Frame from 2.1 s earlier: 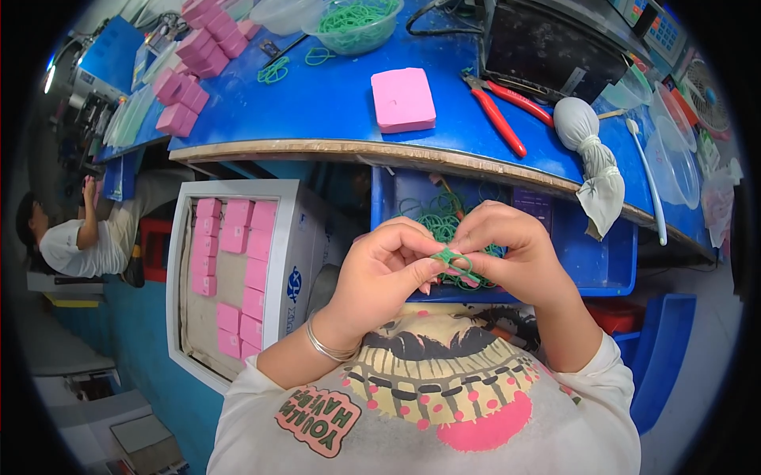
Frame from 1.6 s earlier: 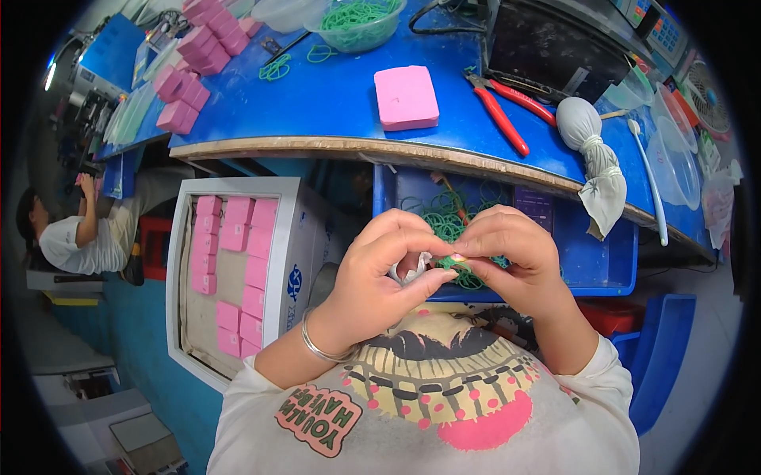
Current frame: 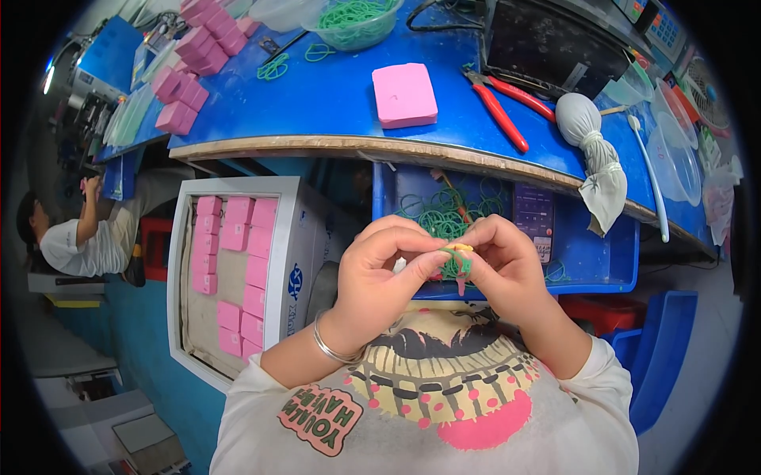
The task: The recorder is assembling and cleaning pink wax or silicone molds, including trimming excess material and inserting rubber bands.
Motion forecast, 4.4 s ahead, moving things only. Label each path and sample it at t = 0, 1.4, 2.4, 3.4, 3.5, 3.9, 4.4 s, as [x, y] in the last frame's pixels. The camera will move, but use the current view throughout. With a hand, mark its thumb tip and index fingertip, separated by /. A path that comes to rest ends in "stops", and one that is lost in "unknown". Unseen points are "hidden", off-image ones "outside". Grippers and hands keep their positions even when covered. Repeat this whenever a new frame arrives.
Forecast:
pink silicone mold: [404, 95] [404, 95] [404, 95] [404, 95] [404, 95] [391, 92] [432, 185]
pink ring-shaped mold insert: [461, 264] hidden hidden hidden hidden hidden [474, 105]
green wax ring: [454, 262] [439, 268] [448, 289] hidden hidden hidden hidden
left hand: [440, 259]/[440, 241] [444, 281]/[445, 266] [445, 305]/[451, 274] [434, 238]/[401, 162] [435, 170]/[378, 85] [409, 111]/[366, 62] [439, 286]/[389, 222]
right hand: [459, 257]/[456, 251] [449, 278]/[452, 263] [454, 292]/[457, 283] [468, 252]/[478, 225] [458, 262]/[476, 234] [454, 151]/[452, 126] [440, 156]/[419, 139]

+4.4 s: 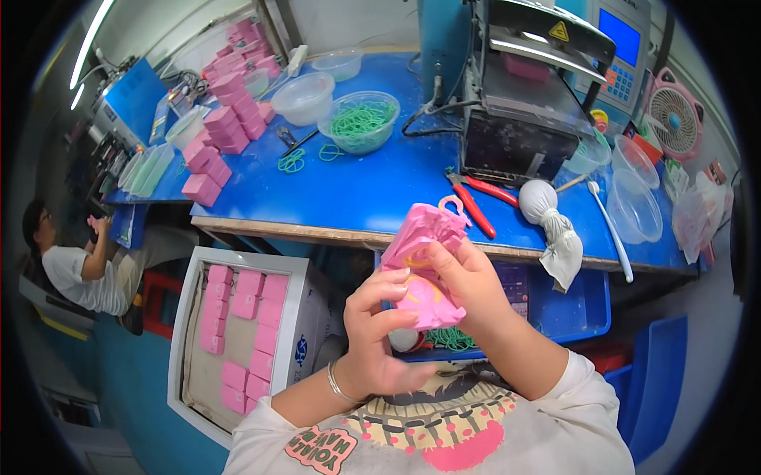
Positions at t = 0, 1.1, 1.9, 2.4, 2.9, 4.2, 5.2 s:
pink silicone mold: [422, 271] [397, 301] [380, 292] [383, 290] [395, 296] [400, 319] [409, 336]
pink ring-shaped mold insert: [453, 210] [453, 215] [453, 215] [453, 215] [453, 215] [453, 215] [411, 309]
white cloth powder pouch: [548, 222] [556, 225] [438, 303] [498, 301] [439, 303] [566, 223] [566, 223]
left hand: [428, 343]/[393, 296] [357, 254]/[422, 271] [354, 265]/[407, 260] [363, 258]/[415, 256] [374, 247]/[421, 257] [373, 275]/[421, 289] [398, 284]/[432, 296]
right hand: [428, 249]/[414, 236] [559, 238]/[578, 227] [453, 329]/[429, 320] [483, 302]/[443, 317] [470, 308]/[457, 311] [459, 242]/[472, 227] [428, 330]/[423, 312]

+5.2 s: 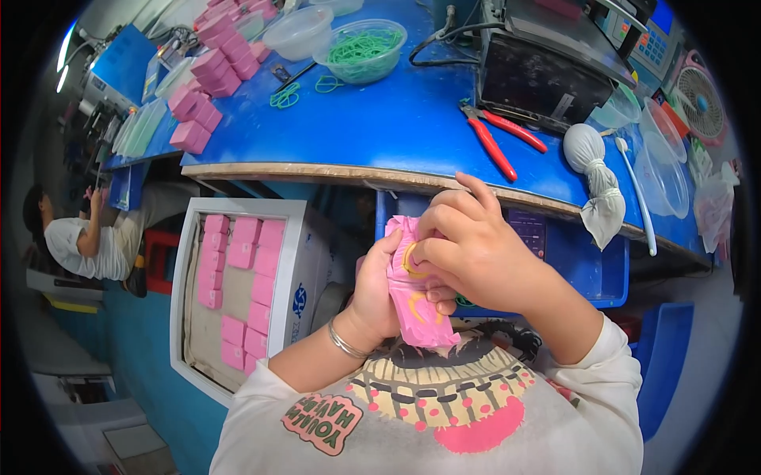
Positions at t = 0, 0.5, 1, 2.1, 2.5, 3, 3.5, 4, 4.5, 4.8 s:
pink silicone mold: [413, 289] [428, 309] [426, 320] [422, 327] [424, 310] [407, 277] [417, 274] [432, 271] [401, 252] [372, 231]
left hand: [401, 227]/[440, 242] [429, 310]/[433, 278] [427, 325]/[436, 301] [420, 326]/[429, 303] [417, 308]/[432, 276] [391, 266]/[413, 244] [422, 284]/[422, 253] [431, 298]/[431, 254] [446, 318]/[427, 201] [395, 281]/[397, 195]
right hand: [434, 281]/[429, 262] [426, 297]/[439, 273] [420, 317]/[434, 293] [429, 312]/[424, 296] [433, 304]/[425, 278] [435, 286]/[440, 260] [428, 276]/[443, 266] [446, 265]/[441, 257] [580, 122]/[523, 120] [612, 79]/[573, 84]

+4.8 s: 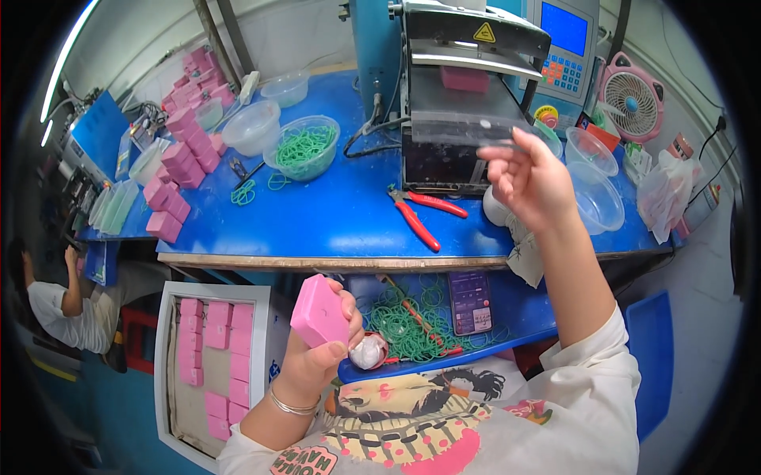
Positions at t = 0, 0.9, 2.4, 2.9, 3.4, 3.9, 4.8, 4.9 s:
pink silicone mold: [320, 312] [316, 223] [467, 85] hidden hidden hidden hidden hidden
pink silicone mold: [464, 78] hidden [321, 222] [369, 326] [211, 361] [217, 360] stops
pink silicone mold: [216, 405] [216, 405] [216, 405] [216, 405] [221, 402] [225, 400] [398, 352] [397, 354]
clear plastic sheet: [466, 123] [373, 324] [479, 126] hidden hidden hidden hidden hidden
left hand: [341, 349]/[338, 281] [343, 260]/[305, 210] [336, 239]/[312, 217] [364, 346]/[353, 331] [232, 365]/[216, 365] [227, 405]/[212, 392] [407, 374]/[402, 324] [408, 375]/[402, 327]
right hand: [518, 135]/[482, 151] [423, 359]/[387, 328] [545, 143]/[513, 131] [555, 118]/[540, 123] [563, 124]/[549, 118] [562, 128]/[548, 122] [381, 352]/[402, 335] [380, 353]/[401, 338]

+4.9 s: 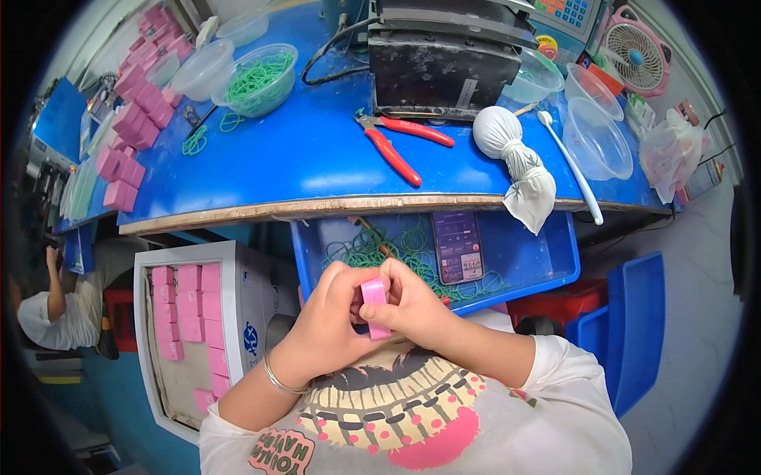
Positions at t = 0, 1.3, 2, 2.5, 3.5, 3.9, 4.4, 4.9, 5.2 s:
pink silicone mold: [376, 308] [331, 309] [346, 321] [347, 318] [363, 310] [370, 306] [369, 305] [355, 310] [327, 281]
pink ring-shaped mold insert: hidden [321, 293] [346, 312] [348, 298] [360, 304] [368, 300] [364, 303] [355, 312] [402, 243]
green wax ring: hidden [321, 294] [348, 314] [349, 299] hidden hidden hidden [345, 311] [388, 244]
left hand: [390, 333]/[379, 276] [283, 256]/[350, 287] [306, 269]/[343, 264] [311, 263]/[365, 273] [337, 276]/[339, 260] [365, 307]/[354, 289] [351, 304]/[339, 290] [329, 302]/[327, 294] [294, 282]/[299, 275]
right hand: [354, 309]/[380, 288] [356, 342]/[373, 293] [375, 312]/[366, 305] [379, 284]/[375, 288] [356, 313]/[361, 300] [363, 308]/[369, 293] [365, 312]/[373, 298] [359, 320]/[367, 308] [410, 233]/[409, 228]

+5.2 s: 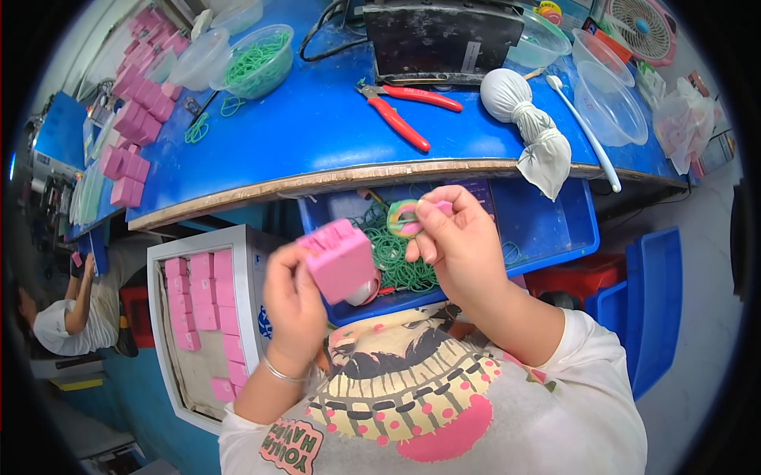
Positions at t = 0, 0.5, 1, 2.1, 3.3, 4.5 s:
pink silicone mold: [338, 259] [277, 133] stops
pink ring-shaped mold insert: [414, 216] [377, 260] [364, 279] [377, 274] [373, 282] [352, 259]
green wax ring: [400, 217] [369, 261] [356, 270] [371, 267] [367, 276] [332, 251]
left hand: [304, 262]/[309, 255] [238, 158]/[224, 137] [347, 279]/[356, 262] [361, 281]/[368, 259] [355, 280]/[351, 263] [339, 256]/[349, 221]
right hand: [421, 205]/[421, 200] [386, 251]/[378, 247] [382, 271]/[368, 262] [396, 271]/[388, 262] [390, 282]/[387, 272] [385, 254]/[395, 212]

